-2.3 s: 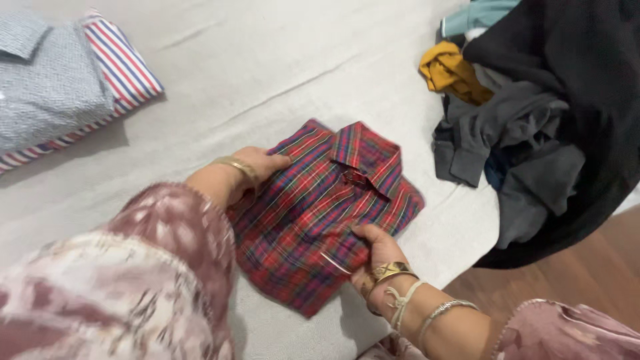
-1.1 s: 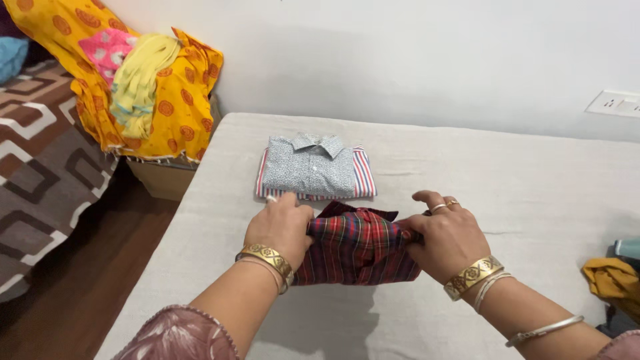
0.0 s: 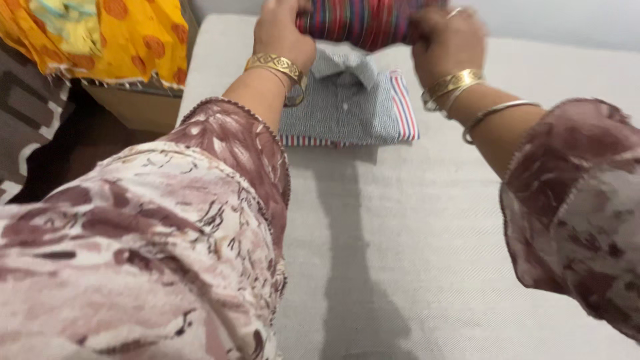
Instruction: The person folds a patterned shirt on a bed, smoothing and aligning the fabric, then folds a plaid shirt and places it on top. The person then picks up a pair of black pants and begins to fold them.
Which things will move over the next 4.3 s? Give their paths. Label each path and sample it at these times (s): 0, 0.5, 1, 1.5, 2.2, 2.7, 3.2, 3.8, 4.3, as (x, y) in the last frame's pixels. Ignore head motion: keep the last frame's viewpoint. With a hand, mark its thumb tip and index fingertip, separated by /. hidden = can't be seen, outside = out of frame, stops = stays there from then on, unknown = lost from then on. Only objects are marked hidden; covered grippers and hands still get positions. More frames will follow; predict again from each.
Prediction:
red plaid shirt: (362, 20) (341, 86) (354, 77) (337, 88) (352, 74) stops
left hand: (303, 43)/(309, 20) (299, 106)/(271, 115) (309, 85)/(280, 68) (310, 114)/(266, 83) (519, 197)/(523, 133) outside outside outside outside
right hand: (421, 44)/(411, 36) (404, 93)/(410, 110) (399, 83)/(409, 82) (402, 123)/(439, 112) (580, 216)/(601, 194) outside outside outside outside

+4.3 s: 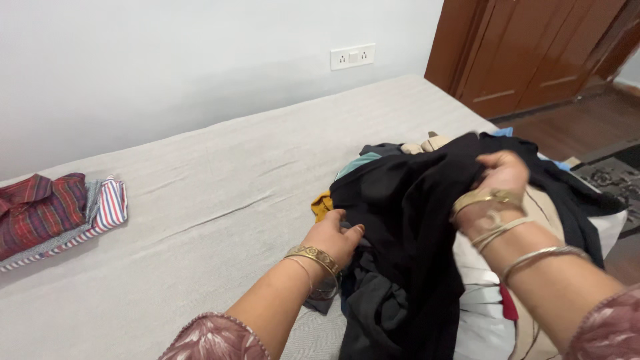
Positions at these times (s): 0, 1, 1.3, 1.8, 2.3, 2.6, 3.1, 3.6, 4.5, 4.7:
black drawstring pants: (415, 225) outside outside hidden outside outside outside outside outside hidden
left hand: (361, 227)/(340, 211) outside unknown
right hand: (480, 155)/(494, 174) outside/(332, 350) outside unknown

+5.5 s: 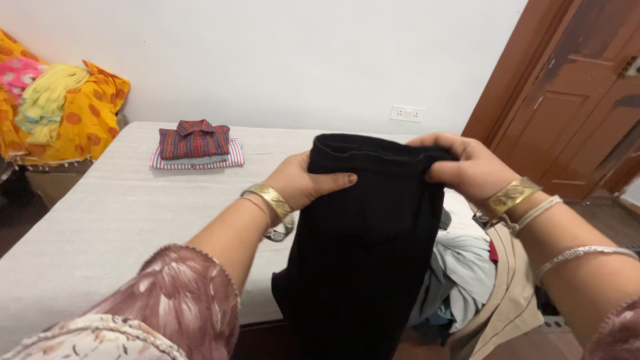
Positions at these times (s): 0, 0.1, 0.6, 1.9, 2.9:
black drawstring pants: (360, 250) (362, 252) (355, 246) (348, 238) (375, 246)
left hand: (354, 180)/(348, 164) (365, 181)/(359, 167) (277, 166)/(288, 186) (270, 198)/(263, 196) (348, 141)/(363, 157)
right hand: (423, 175)/(406, 149) (415, 186)/(406, 147) (396, 160)/(403, 129) (463, 133)/(488, 115) (440, 192)/(418, 225)

